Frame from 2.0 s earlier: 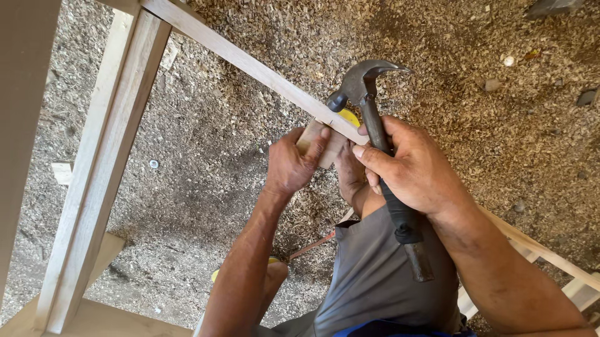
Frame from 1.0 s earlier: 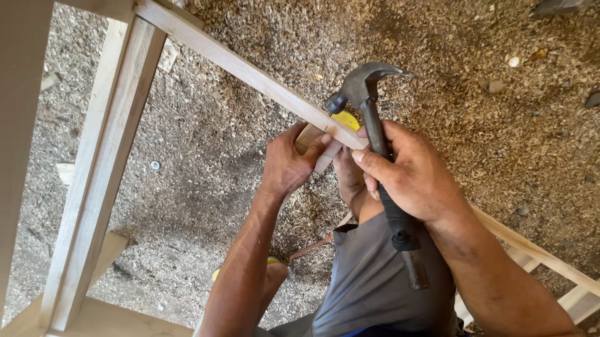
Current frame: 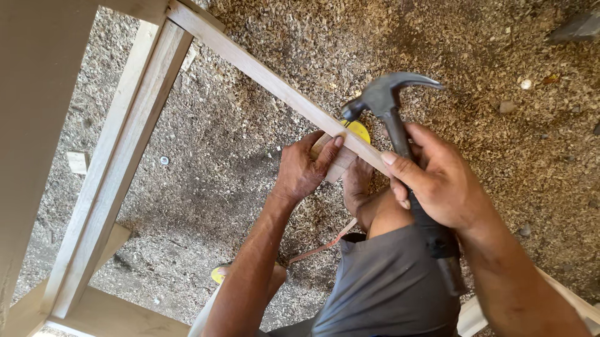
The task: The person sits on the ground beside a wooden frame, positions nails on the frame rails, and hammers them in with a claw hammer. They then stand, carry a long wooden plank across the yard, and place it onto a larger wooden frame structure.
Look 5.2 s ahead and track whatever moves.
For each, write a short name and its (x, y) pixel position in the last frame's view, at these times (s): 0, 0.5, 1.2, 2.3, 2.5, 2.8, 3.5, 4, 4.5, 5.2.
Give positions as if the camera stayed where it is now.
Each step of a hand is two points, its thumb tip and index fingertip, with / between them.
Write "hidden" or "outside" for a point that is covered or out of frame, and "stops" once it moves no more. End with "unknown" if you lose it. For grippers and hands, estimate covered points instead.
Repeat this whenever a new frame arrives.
claw hammer with black handle: (403, 154) (345, 146) (331, 154) (401, 142) (417, 136) (431, 128) (439, 123) (432, 122) (439, 121) (583, 146)
small flat wooden block: (337, 161) (327, 176) (325, 177) (335, 166) stops
left hand: (340, 142)/(328, 133) (333, 158)/(321, 159) (328, 156)/(318, 146) (343, 148)/(327, 136) (342, 146)/(326, 133) (343, 146)/(329, 130) (344, 144)/(331, 133) stops
right hand: (388, 158)/(381, 140) (325, 144)/(336, 144) (308, 158)/(323, 164) (400, 146)/(387, 140) (412, 154)/(402, 149) (416, 151)/(429, 151) (418, 136)/(428, 142) (426, 131)/(439, 134) (434, 131)/(445, 133) (570, 72)/(573, 71)

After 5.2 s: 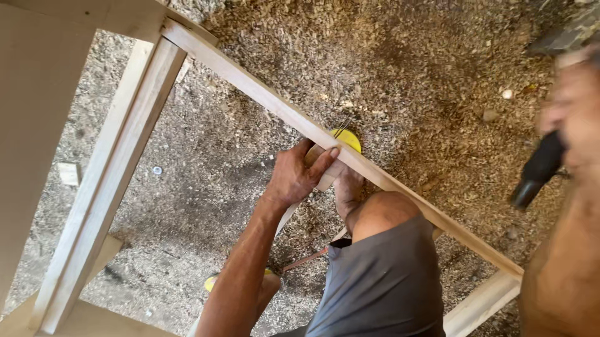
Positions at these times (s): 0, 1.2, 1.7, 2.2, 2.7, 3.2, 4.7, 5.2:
claw hammer with black handle: (548, 154) (402, 138) (422, 130) (467, 102) (522, 96) (417, 119) (289, 133) (331, 124)
left hand: (333, 153)/(321, 144) (331, 153)/(318, 151) (334, 152)/(324, 148) (333, 152)/(321, 150) (334, 152)/(321, 147) (332, 154)/(318, 150) (342, 179)/(306, 169) (340, 169)/(321, 174)
right hand: (533, 87)/(536, 86) (406, 155)/(413, 149) (424, 143)/(433, 132) (452, 120)/(459, 122) (495, 73)/(498, 79) (408, 129)/(414, 115) (321, 147)/(319, 131) (297, 147)/(303, 142)

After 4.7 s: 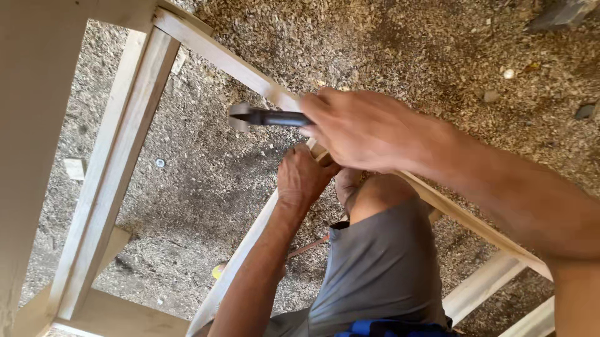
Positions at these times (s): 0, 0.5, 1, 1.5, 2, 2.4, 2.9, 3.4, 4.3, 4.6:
claw hammer with black handle: (286, 119) (329, 109) (332, 108) (305, 96) (410, 100) (404, 104) (408, 103) (455, 64) (558, 33) (447, 85)
left hand: (343, 165)/(306, 156) (340, 155)/(321, 161) (340, 160)/(317, 160) (338, 160)/(310, 159) (340, 167)/(308, 161) (343, 158)/(316, 141) (343, 157)/(319, 143) (342, 159)/(317, 146) (342, 157)/(316, 150) (344, 156)/(321, 148)
right hand: (318, 132)/(316, 116) (295, 134)/(301, 128) (311, 127)/(308, 121) (339, 111)/(337, 107) (405, 113)/(409, 106) (417, 104)/(419, 91) (413, 116)/(415, 104) (441, 80)/(441, 68) (511, 32)/(513, 25) (439, 96)/(438, 90)

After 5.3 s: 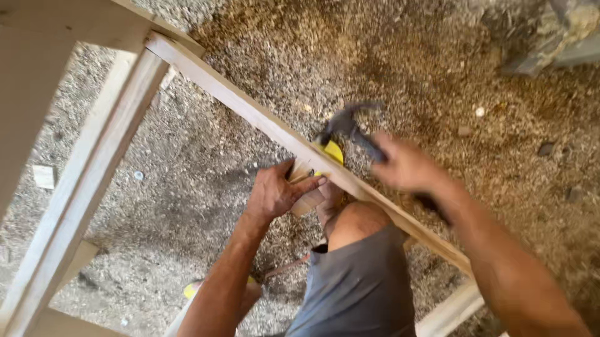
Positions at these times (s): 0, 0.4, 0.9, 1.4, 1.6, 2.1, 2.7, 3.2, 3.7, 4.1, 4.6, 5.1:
claw hammer with black handle: (372, 150) (385, 142) (357, 124) (102, 243) (62, 268) (30, 262) (80, 334) (97, 327) outside (96, 333) outside outside
small flat wooden block: (307, 199) (310, 197) (288, 197) (142, 272) (107, 281) outside outside outside outside (158, 311) (148, 318) (144, 319)
left hand: (321, 184)/(298, 170) (323, 181)/(300, 169) (281, 177)/(262, 176) (130, 276)/(138, 265) (97, 290)/(105, 283) outside outside outside outside (158, 317)/(173, 308) outside/(166, 306) (149, 336)/(161, 309)
right hand: (374, 164)/(377, 148) (374, 164)/(378, 151) (344, 142)/(356, 126) (117, 253)/(98, 233) (77, 276)/(46, 265) (63, 257)/outside outside/(91, 321) outside/(107, 314) outside/(109, 326) outside/(110, 320) outside/(104, 328) outside/(105, 331)

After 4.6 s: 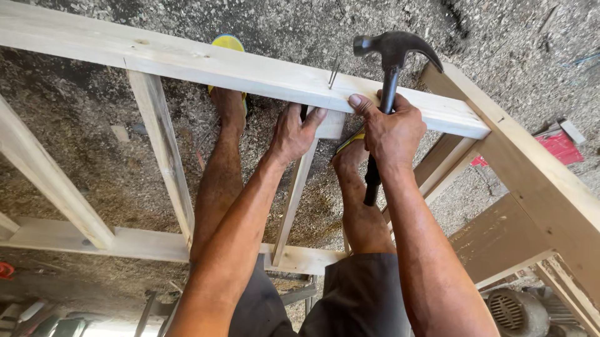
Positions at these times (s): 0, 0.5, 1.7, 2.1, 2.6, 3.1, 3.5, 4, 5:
claw hammer with black handle: (387, 101) (385, 102) (386, 104) (385, 104) (408, 31) (396, 35) (483, 5) outside outside
small flat wooden block: (327, 124) (331, 126) (334, 129) (335, 128) (334, 128) (337, 127) (339, 127) (338, 127) (331, 127)
left hand: (324, 109)/(317, 92) (321, 106)/(320, 107) (323, 110)/(323, 117) (324, 107)/(324, 113) (325, 105)/(317, 130) (326, 102)/(323, 118) (328, 103)/(324, 113) (327, 106)/(326, 114) (320, 106)/(320, 116)
right hand: (353, 97)/(376, 101) (350, 98)/(374, 101) (351, 101)/(379, 101) (359, 106)/(380, 105) (424, 71)/(433, 77) (412, 73)/(416, 82) (412, 82)/(412, 80) (435, 32)/(481, 11) (445, 33)/(464, 15)

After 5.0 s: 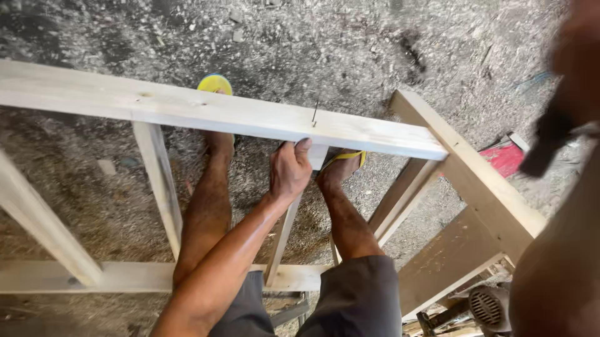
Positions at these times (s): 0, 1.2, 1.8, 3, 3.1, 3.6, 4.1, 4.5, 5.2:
claw hammer with black handle: (558, 117) (445, 86) (357, 96) (473, 54) (359, 122) (364, 104) (370, 137) (268, 127) (169, 53)
small flat wooden block: (317, 155) (321, 161) (321, 160) (322, 159) (321, 158) (323, 156) (325, 156) (237, 125) (164, 102)
left hand: (306, 138)/(306, 146) (309, 143)/(308, 146) (308, 143)/(308, 143) (310, 141)/(309, 141) (309, 140)/(309, 140) (310, 140)/(310, 137) (316, 134)/(314, 139) (210, 113)/(225, 110) (129, 82)/(152, 91)
right hand: (407, 81)/(420, 67) (401, 72)/(401, 64) (382, 101)/(383, 84) (454, 23)/(467, 20) (413, 77)/(421, 73) (379, 117)/(383, 110) (368, 146)/(377, 134) (252, 133)/(272, 127) (168, 87)/(185, 55)

